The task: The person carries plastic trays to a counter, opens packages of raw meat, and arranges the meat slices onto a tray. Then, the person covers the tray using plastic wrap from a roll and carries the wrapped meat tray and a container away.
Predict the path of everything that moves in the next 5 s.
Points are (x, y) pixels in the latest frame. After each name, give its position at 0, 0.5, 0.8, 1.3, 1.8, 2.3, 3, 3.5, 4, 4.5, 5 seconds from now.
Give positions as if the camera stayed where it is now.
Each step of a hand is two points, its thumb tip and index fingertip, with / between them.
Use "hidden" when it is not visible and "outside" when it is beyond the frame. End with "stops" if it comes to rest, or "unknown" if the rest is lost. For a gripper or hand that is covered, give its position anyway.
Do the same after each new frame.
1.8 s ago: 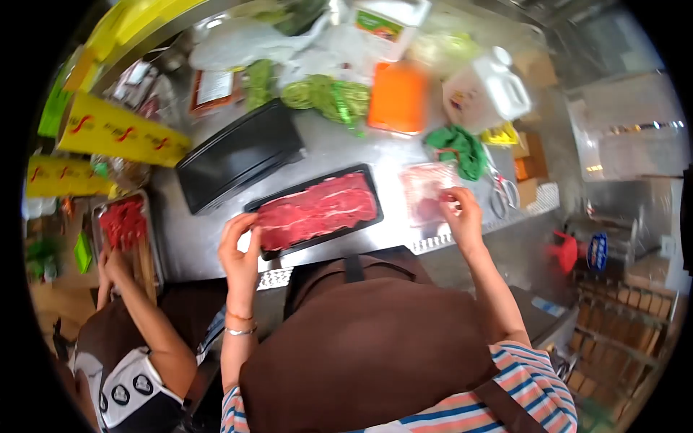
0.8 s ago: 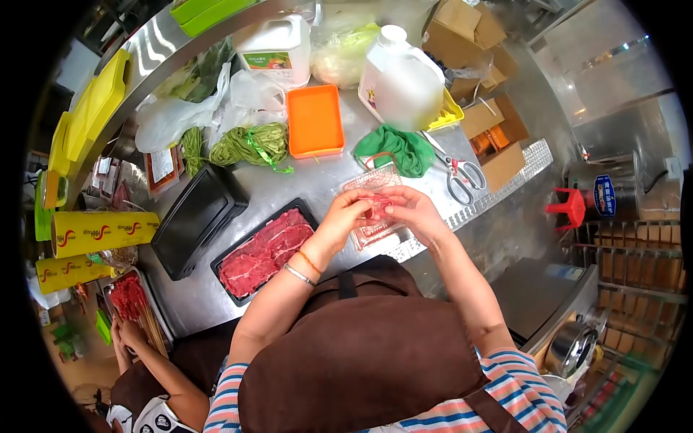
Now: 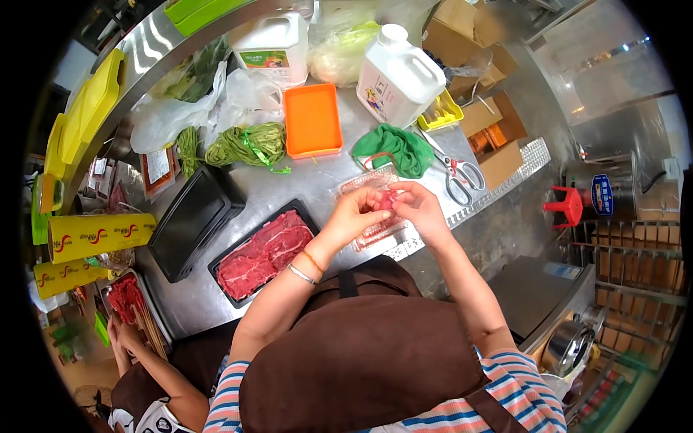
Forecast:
thin raw meat slice: (384, 201) (385, 200) (386, 196) (380, 205) (380, 205) (372, 200) (366, 207) (363, 211) (360, 208) (361, 212) (351, 225)
left hand: (385, 214)/(385, 203) (379, 206)/(380, 201) (376, 196)/(376, 194) (372, 197)/(369, 187) (372, 199)/(377, 199) (372, 201)/(366, 195) (365, 211)/(361, 192) (353, 204)/(351, 204) (348, 205)/(347, 203) (344, 201)/(343, 199) (331, 209)/(342, 204)
right hand: (392, 208)/(391, 189) (390, 200)/(390, 183) (386, 207)/(385, 184) (388, 206)/(387, 189) (392, 206)/(390, 190) (381, 196)/(377, 188) (374, 213)/(373, 199) (372, 214)/(374, 210) (379, 203)/(383, 193) (386, 204)/(382, 193) (367, 207)/(360, 206)

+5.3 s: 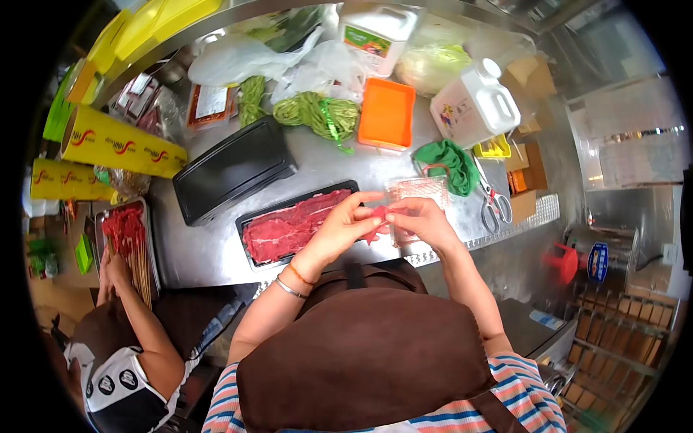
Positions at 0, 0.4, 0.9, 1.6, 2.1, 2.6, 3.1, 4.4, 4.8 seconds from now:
thin raw meat slice: (378, 221) (355, 219) (325, 227) (323, 233) (282, 237) (277, 232) (282, 231) (296, 229) (284, 233)
left hand: (374, 212)/(383, 201) (337, 227)/(341, 212) (313, 249)/(311, 222) (302, 251)/(309, 245) (258, 243)/(259, 231) (249, 232)/(248, 221) (251, 232)/(248, 223) (266, 239)/(262, 218) (262, 247)/(256, 227)
right hand: (388, 219)/(389, 217) (362, 212)/(364, 206) (334, 225)/(322, 219) (331, 237)/(324, 226) (290, 235)/(285, 233) (282, 218)/(279, 215) (297, 209)/(294, 206) (332, 222)/(321, 209) (307, 227)/(295, 213)

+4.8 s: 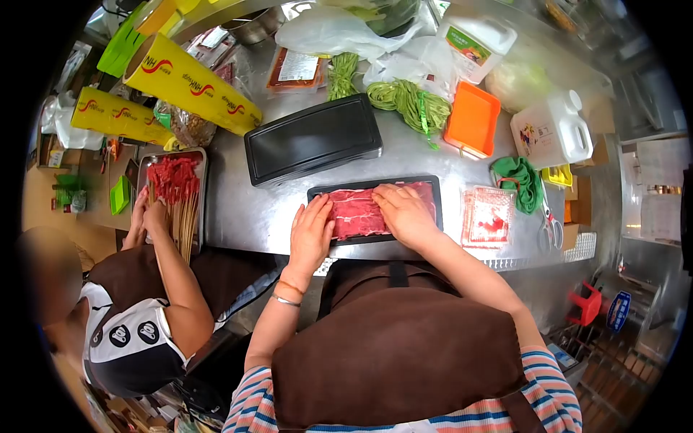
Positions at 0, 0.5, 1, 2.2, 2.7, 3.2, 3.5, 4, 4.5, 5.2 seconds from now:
clear plastic meat package: (487, 216) (487, 216) (487, 216) (487, 216) (487, 216) (487, 216) (487, 216) (482, 220) (516, 207) (521, 211)
green cloth: (519, 182) (519, 182) (519, 182) (519, 182) (519, 182) (524, 176) (520, 204) (390, 255) (341, 278) (459, 249)
left hand: (333, 223)/(332, 202) (342, 215)/(348, 197) (343, 240)/(345, 214) (392, 230)/(400, 198) (414, 224)/(420, 209) (462, 232)/(473, 217) (524, 210)/(519, 177) (380, 222)/(400, 232) (327, 251)/(346, 252) (369, 292)/(370, 276)
right hand: (385, 211)/(376, 196) (368, 213)/(356, 198) (376, 235)/(374, 223) (406, 208)/(408, 191) (512, 223)/(515, 218) (547, 194)/(550, 185) (533, 224)/(543, 213) (476, 258)/(480, 236) (503, 216)/(506, 207) (459, 273)/(454, 256)

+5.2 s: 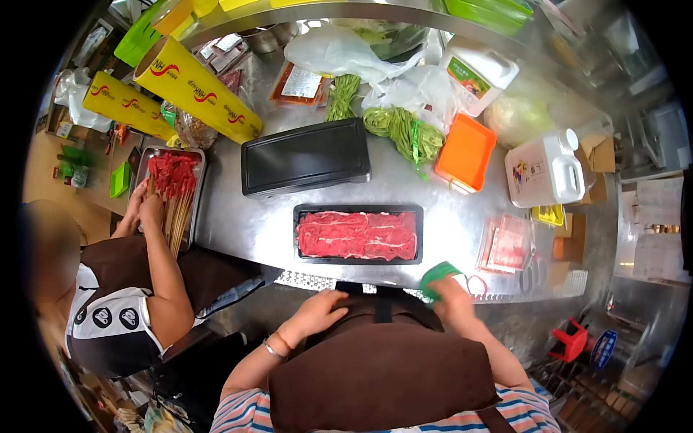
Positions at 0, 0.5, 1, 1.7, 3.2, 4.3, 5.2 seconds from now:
green cloth: (439, 279) (454, 258) (426, 267) (471, 217) stops
yellow plastic wrap roll: (131, 108) (131, 108) (131, 108) (131, 108) (65, 142) (373, 284) (375, 281)
crumpled scrap of plastic wrap: hidden hidden hidden hidden hidden (332, 252) (597, 285)
left hand: (343, 311)/(346, 296) (456, 283)/(470, 255) (444, 255)/(463, 253) (323, 238)/(325, 214) unknown
right hand: (435, 303)/(431, 287) (461, 265)/(445, 251) (437, 299)/(446, 276) (494, 243)/(511, 213) (447, 277)/(443, 271) (478, 275)/(466, 263) (596, 313)/(601, 300)

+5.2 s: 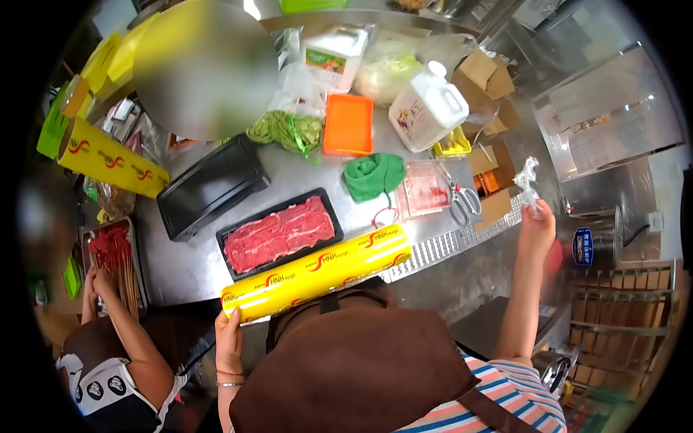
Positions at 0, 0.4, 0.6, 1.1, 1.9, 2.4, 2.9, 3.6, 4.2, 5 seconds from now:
yellow plastic wrap roll: (317, 274) (319, 272) (317, 274) (309, 278) (306, 279) (297, 278) (295, 278) (289, 286) (287, 284) (260, 290)
crumpled scrap of plastic wrap: (527, 181) (440, 172) (439, 163) stops
left hand: (236, 310)/(240, 300) (235, 309)/(239, 299) (235, 311)/(239, 301) (228, 303)/(235, 295) (226, 299)/(238, 297) (229, 301)/(210, 294) (262, 323)/(258, 319) (234, 325)/(223, 318) (229, 348)/(224, 344) (174, 294)/(156, 287)
right hand: (540, 206)/(539, 193) (443, 196)/(445, 186) (442, 206)/(444, 194) (376, 281)/(370, 251) (345, 284)/(342, 277) (336, 269)/(335, 265) (333, 266)/(333, 262) (341, 276)/(338, 274) (370, 277)/(368, 272) (343, 228)/(343, 207)

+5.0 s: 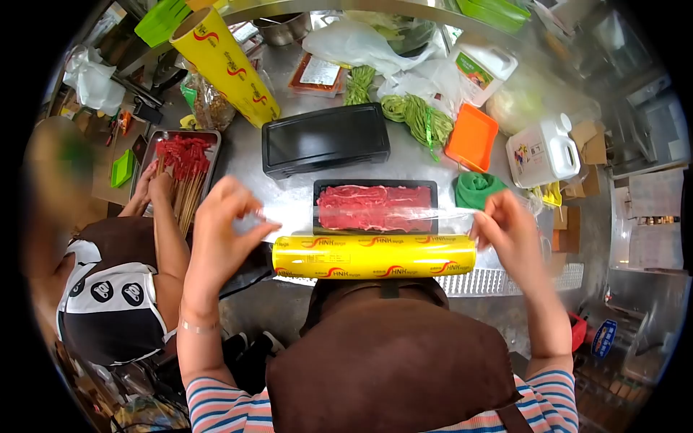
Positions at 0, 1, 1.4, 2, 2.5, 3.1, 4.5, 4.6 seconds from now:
black tray of sliced meat: (376, 207) (376, 207) (376, 207) (376, 207) (373, 208) (372, 220) (379, 216) (382, 228)
thin raw meat slice: (357, 207) (357, 207) (357, 207) (358, 209) (355, 208) (354, 221) (356, 215) (357, 225)
left hand: (271, 226)/(254, 211) (308, 183)/(301, 187) (310, 177)/(306, 181) (321, 185)/(326, 186) (305, 177)/(311, 182) (306, 173)/(313, 189) (304, 180)/(318, 188) (300, 184)/(318, 194)
right hand: (473, 229)/(480, 212) (434, 178)/(439, 179) (433, 175)/(438, 179) (433, 177)/(437, 179) (433, 173)/(438, 179) (437, 165)/(439, 174) (448, 175)/(438, 185) (457, 184)/(446, 196)

